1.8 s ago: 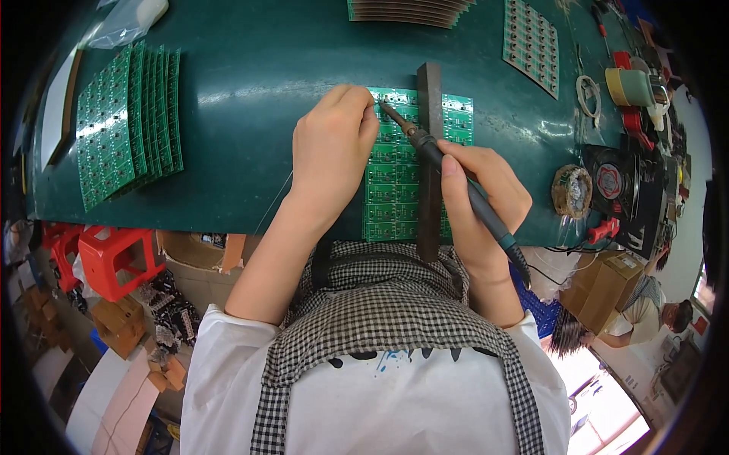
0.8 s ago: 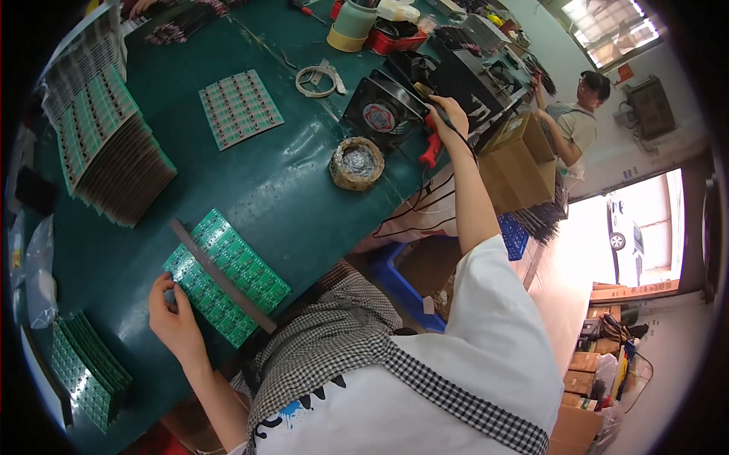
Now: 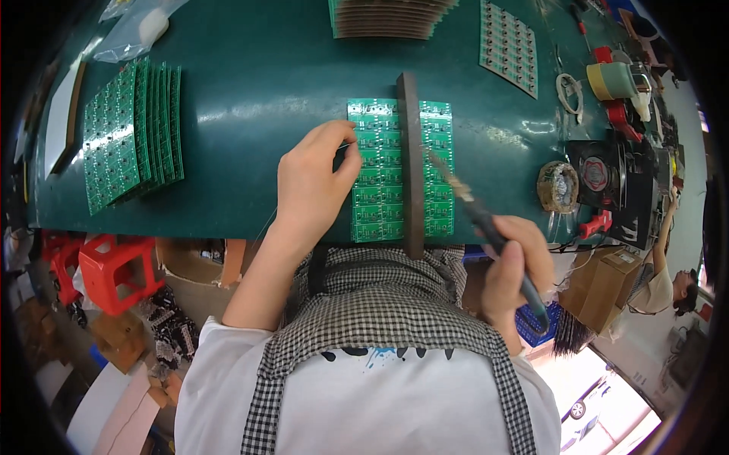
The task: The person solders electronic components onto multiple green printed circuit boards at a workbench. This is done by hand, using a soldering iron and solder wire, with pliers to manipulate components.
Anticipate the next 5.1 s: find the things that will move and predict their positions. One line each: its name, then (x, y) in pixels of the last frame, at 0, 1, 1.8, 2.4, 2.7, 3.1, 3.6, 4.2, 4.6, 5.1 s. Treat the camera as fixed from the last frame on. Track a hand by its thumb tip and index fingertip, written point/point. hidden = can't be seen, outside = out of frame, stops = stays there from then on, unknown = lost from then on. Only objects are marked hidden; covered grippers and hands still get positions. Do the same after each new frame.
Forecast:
soldering iron: (487, 230) (431, 189) (435, 213) (432, 223) (433, 231) (428, 234) (433, 250) (437, 265) (429, 266) (434, 285)
thin solder wire: (271, 218) (281, 210) (277, 225) (275, 228) (278, 238) hidden hidden hidden hidden hidden
left hand: (351, 148)/(347, 141) (355, 134)/(352, 130) (353, 157)/(351, 149) (354, 158)/(354, 150) (353, 173)/(351, 164) (352, 169)/(352, 161) (353, 189)/(351, 182) (355, 211)/(354, 205) (353, 203)/(354, 196) (354, 229)/(354, 222)
right hand: (501, 241)/(498, 220) (429, 183)/(428, 166) (435, 206)/(433, 189) (431, 218)/(429, 201) (435, 227)/(432, 210) (428, 229)/(426, 213) (433, 245)/(433, 229) (438, 262)/(437, 248) (428, 261)/(426, 245) (435, 279)/(434, 266)

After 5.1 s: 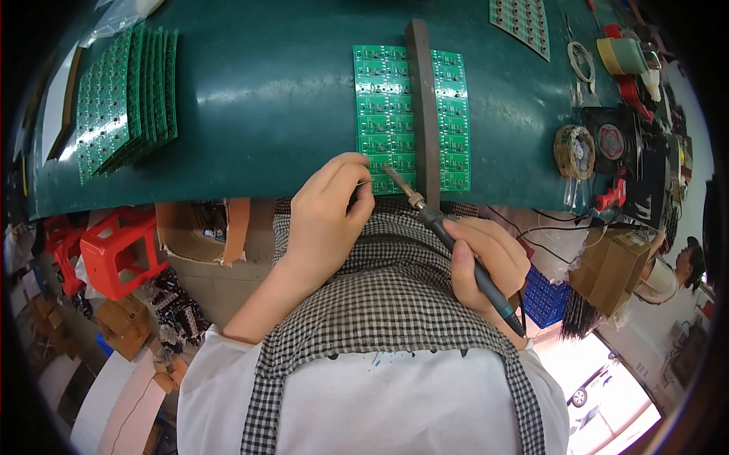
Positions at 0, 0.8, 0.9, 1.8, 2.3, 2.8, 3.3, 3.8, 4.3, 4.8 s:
soldering iron: (453, 243) (449, 246) (450, 246) (450, 262) (447, 260) (489, 267) (528, 242) (586, 229) (568, 212) (531, 151)
thin solder wire: hidden hidden hidden hidden (374, 181) (363, 192) (336, 168) (334, 140) (333, 113) (333, 88)
left hand: (363, 186)/(363, 177) (363, 176)/(361, 167) (363, 174)/(361, 167) (363, 195)/(362, 186) (366, 191)/(367, 183) (350, 194)/(349, 186) (325, 173)/(325, 166) unknown
right hand: (453, 238)/(453, 222) (445, 238)/(444, 223) (449, 236)/(447, 221) (453, 259)/(452, 244) (444, 253)/(442, 240) (497, 283)/(498, 263) (546, 269)/(541, 243) (584, 247)/(587, 225) (554, 221)/(565, 210) (526, 148)/(531, 131)

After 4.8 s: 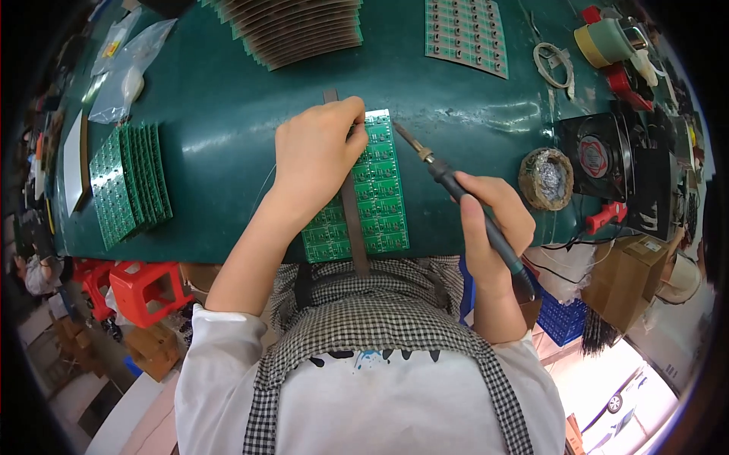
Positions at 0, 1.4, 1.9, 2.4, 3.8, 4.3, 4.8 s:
soldering iron: (465, 200) (448, 179) (452, 178) (451, 182) (521, 211) (523, 249) (457, 202)
thin solder wire: (271, 172) (280, 171) (278, 173) (282, 177) (276, 233) (273, 206) (274, 162)
left hand: (358, 127)/(354, 123) (362, 125)/(354, 118) (358, 121)/(352, 121) (358, 123)/(351, 126) (362, 190)/(364, 185) (359, 158)/(354, 157) (266, 173)/(263, 168)
right hand: (460, 197)/(462, 179) (432, 161)/(432, 148) (435, 158)/(434, 146) (430, 161)/(432, 148) (525, 215)/(526, 196) (520, 271)/(528, 236) (403, 229)/(415, 216)

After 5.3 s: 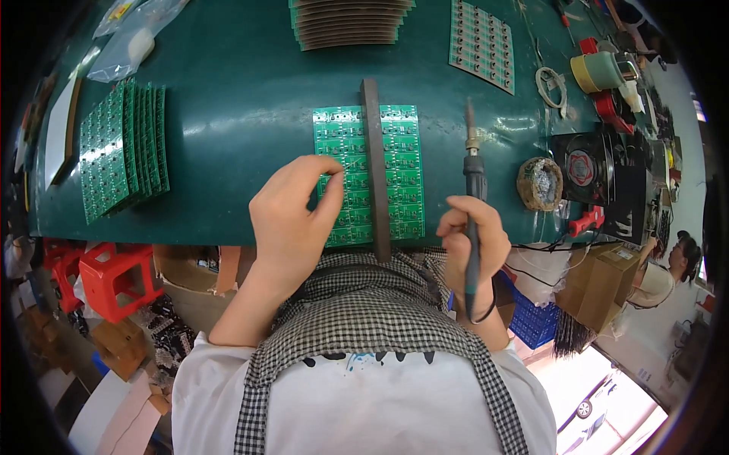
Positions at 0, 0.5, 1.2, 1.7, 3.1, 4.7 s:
soldering iron: (474, 205) (472, 202) (464, 190) (467, 190) (480, 189) (379, 162)
thin solder wire: (341, 169) (302, 168) (304, 176) (307, 175) (339, 125) hidden
long dark metal bar: (377, 168) (377, 168) (377, 168) (377, 168) (377, 168) (350, 176)
left hand: (332, 178)/(332, 170) (384, 134)/(378, 133) (387, 136)/(383, 132) (388, 136)/(382, 132) (349, 133)/(344, 125) unknown
right hand: (434, 229)/(450, 194) (461, 201)/(469, 182) (452, 180)/(453, 166) (456, 180)/(456, 165) (460, 198)/(455, 180) (351, 177)/(361, 172)

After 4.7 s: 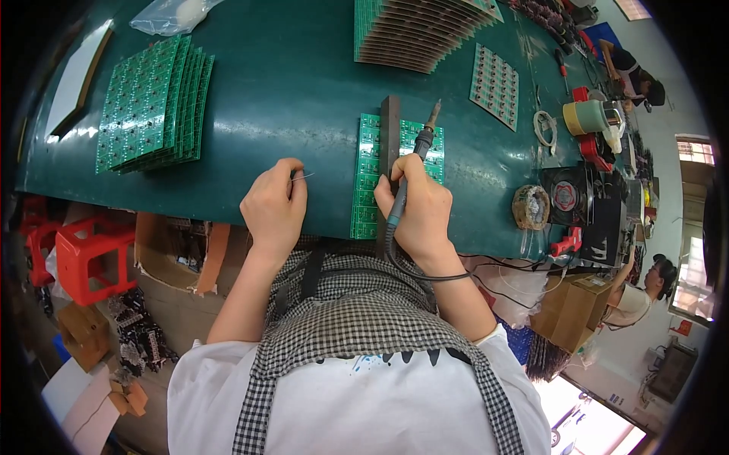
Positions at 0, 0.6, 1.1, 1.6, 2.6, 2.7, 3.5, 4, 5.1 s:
soldering iron: (412, 171) (413, 174) (502, 227) (487, 225) (481, 216) (481, 216) (481, 223) (479, 223) (483, 241)
thin solder wire: hidden (299, 177) (365, 158) (339, 186) (346, 178) (346, 179) (343, 185) (343, 188) (346, 200)
right hand: (384, 180)/(397, 176) (376, 186)/(398, 182) (527, 252)/(498, 205) (479, 223)/(486, 210) (471, 204)/(475, 196) (470, 204)/(475, 195) (471, 210)/(476, 200) (469, 210)/(473, 200) (479, 235)/(483, 222)

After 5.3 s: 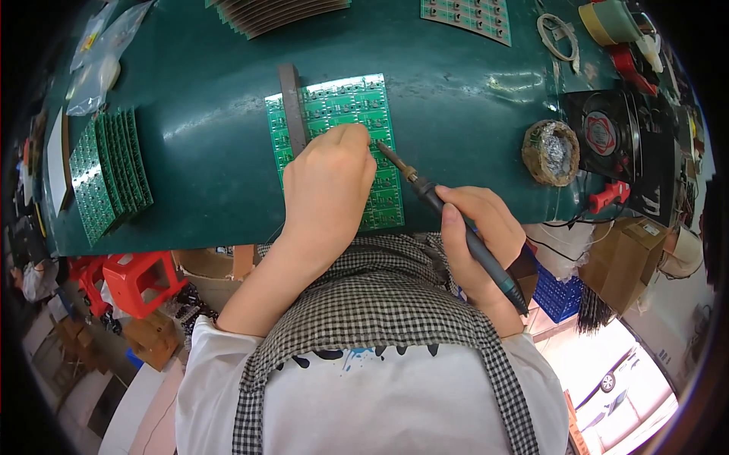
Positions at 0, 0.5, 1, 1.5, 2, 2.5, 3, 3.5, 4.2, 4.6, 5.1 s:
soldering iron: (452, 220) (449, 217) (450, 222) (454, 228) (463, 246) (454, 240) (474, 249) (533, 243) (453, 255) (449, 255) (449, 260)
left hand: (362, 151)/(361, 143) (360, 146)/(358, 138) (365, 147)/(362, 141) (362, 151)/(361, 143) (365, 166)/(359, 163) (365, 163)/(361, 159) (367, 167)/(363, 162) (361, 190)/(358, 186) (369, 184)/(363, 183) (367, 187)/(366, 179) (367, 190)/(366, 186)
right hand: (445, 207)/(446, 189) (435, 205)/(438, 188) (434, 209)/(438, 190) (439, 212)/(443, 195) (452, 228)/(455, 214) (439, 223)/(441, 207) (471, 239)/(474, 223) (524, 255)/(540, 232) (448, 246)/(452, 231) (441, 245)/(446, 230) (440, 251)/(445, 236)

